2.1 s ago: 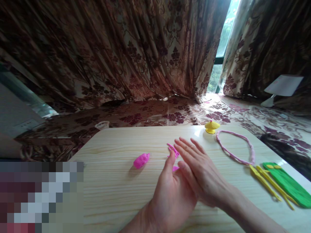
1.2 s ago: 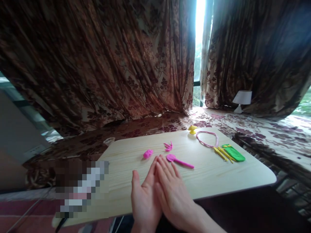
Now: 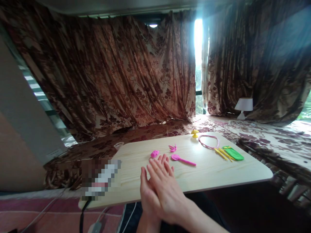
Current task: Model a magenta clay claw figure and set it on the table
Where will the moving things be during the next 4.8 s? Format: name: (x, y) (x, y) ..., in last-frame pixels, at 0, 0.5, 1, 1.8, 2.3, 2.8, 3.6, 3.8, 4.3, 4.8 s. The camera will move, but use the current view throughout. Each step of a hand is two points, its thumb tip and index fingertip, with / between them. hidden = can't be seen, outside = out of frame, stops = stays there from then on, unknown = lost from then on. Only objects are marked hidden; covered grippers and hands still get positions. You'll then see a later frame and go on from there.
small tapered magenta clay piece: hidden hidden hidden (171, 178) hidden hidden (173, 182) (169, 181) (172, 183) (172, 184)
right hand: (148, 190)/(149, 163) (151, 182)/(151, 159) unknown

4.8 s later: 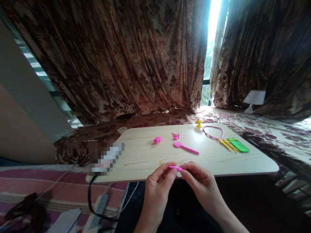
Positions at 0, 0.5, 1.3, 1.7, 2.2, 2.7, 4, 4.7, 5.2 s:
small tapered magenta clay piece: (175, 168) (176, 166) (177, 166) (177, 167) (177, 167) (177, 166) (177, 166) (182, 165) (182, 161)
left hand: (176, 170)/(176, 164) (176, 167)/(175, 162) (176, 167)/(175, 162) (175, 167)/(175, 163) (173, 166)/(176, 163) (177, 168)/(179, 166) (173, 166)/(177, 164) (178, 165)/(186, 161) (181, 164)/(188, 158)
right hand: (183, 172)/(180, 172) (182, 170)/(180, 174) (181, 171)/(177, 171) (181, 172)/(178, 171) (181, 171)/(179, 173) (182, 172)/(181, 170) (182, 170)/(178, 170) (183, 148)/(179, 138) (182, 143)/(180, 134)

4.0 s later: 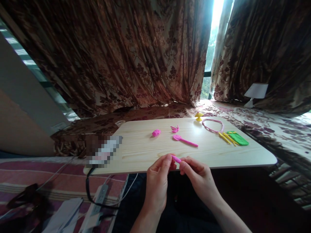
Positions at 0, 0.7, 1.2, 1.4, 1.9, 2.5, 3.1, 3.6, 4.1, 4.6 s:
small tapered magenta clay piece: (176, 159) (181, 158) (181, 154) (182, 151) (182, 129) (177, 129) stops
left hand: (172, 159)/(176, 157) (177, 159)/(186, 154) (181, 157)/(187, 152) (185, 155)/(185, 151) (181, 128)/(185, 134) (176, 132)/(178, 130) stops
right hand: (182, 163)/(177, 163) (183, 141)/(179, 132) (182, 136)/(179, 126) (187, 130)/(183, 124) (185, 131)/(182, 131) (181, 127)/(178, 127) (181, 129)/(178, 124) stops

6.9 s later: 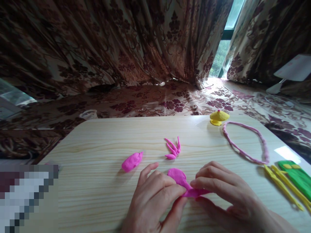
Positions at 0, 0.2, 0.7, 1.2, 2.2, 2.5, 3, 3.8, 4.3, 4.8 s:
small tapered magenta clay piece: (194, 192) (191, 192) (188, 150) (184, 149) (186, 146) (190, 152) (186, 159) (179, 172) (181, 174) (177, 179)
left hand: (178, 196)/(188, 196) (180, 198)/(188, 197) (174, 158)/(182, 157) (174, 158)/(184, 154) (178, 160)/(184, 156) (177, 158)/(184, 154) (187, 182)/(192, 178) (182, 176)/(189, 184) (187, 178)/(194, 189) (186, 180)/(194, 191)
right hand: (202, 196)/(189, 191) (201, 196)/(188, 193) (192, 149)/(187, 150) (188, 149)/(184, 150) (188, 147)/(187, 148) (194, 155)/(191, 151) (196, 200)/(176, 179) (195, 194)/(186, 188) (197, 189)/(190, 189) (198, 191)/(189, 189)

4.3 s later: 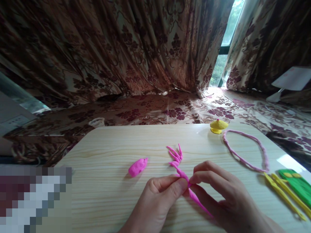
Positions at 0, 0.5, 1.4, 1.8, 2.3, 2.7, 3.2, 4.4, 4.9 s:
small tapered magenta clay piece: (183, 176) (180, 180) (178, 182) (179, 179) (185, 180) (185, 181) (188, 182) (193, 162) (205, 155)
left hand: (188, 179)/(194, 190) (187, 181)/(195, 191) (189, 182)/(199, 182) (185, 183)/(187, 176) (185, 179)/(188, 180) (184, 181)/(190, 179) (185, 178)/(193, 184) (194, 165)/(204, 160) (191, 152)/(196, 146)
right hand: (197, 190)/(191, 188) (198, 191)/(189, 188) (197, 194)/(187, 182) (198, 192)/(188, 178) (198, 188)/(190, 174) (194, 192)/(185, 174) (195, 189)/(185, 180) (206, 172)/(200, 169) (207, 159)/(204, 161)

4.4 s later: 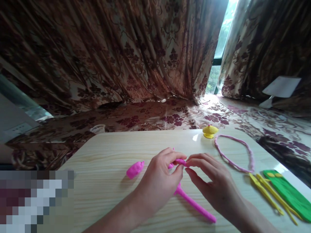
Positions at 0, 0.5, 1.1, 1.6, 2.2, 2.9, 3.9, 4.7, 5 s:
small tapered magenta clay piece: (181, 162) (195, 157) (191, 162) (192, 158) (183, 168) (183, 169) (182, 168) (181, 167) (187, 152)
left hand: (181, 164)/(190, 160) (180, 153)/(185, 148) (175, 159)/(182, 156) (175, 166)/(180, 160) (176, 177)/(181, 174) (177, 177)/(179, 173) (177, 174)/(182, 178) (177, 175)/(184, 176) (164, 164)/(171, 161)
right hand: (192, 170)/(186, 167) (196, 160)/(194, 163) (195, 162)/(191, 162) (189, 163)/(187, 163) (184, 173)/(180, 172) (182, 173)/(180, 173) (183, 173)/(178, 167) (184, 174)/(178, 171) (187, 155)/(186, 158)

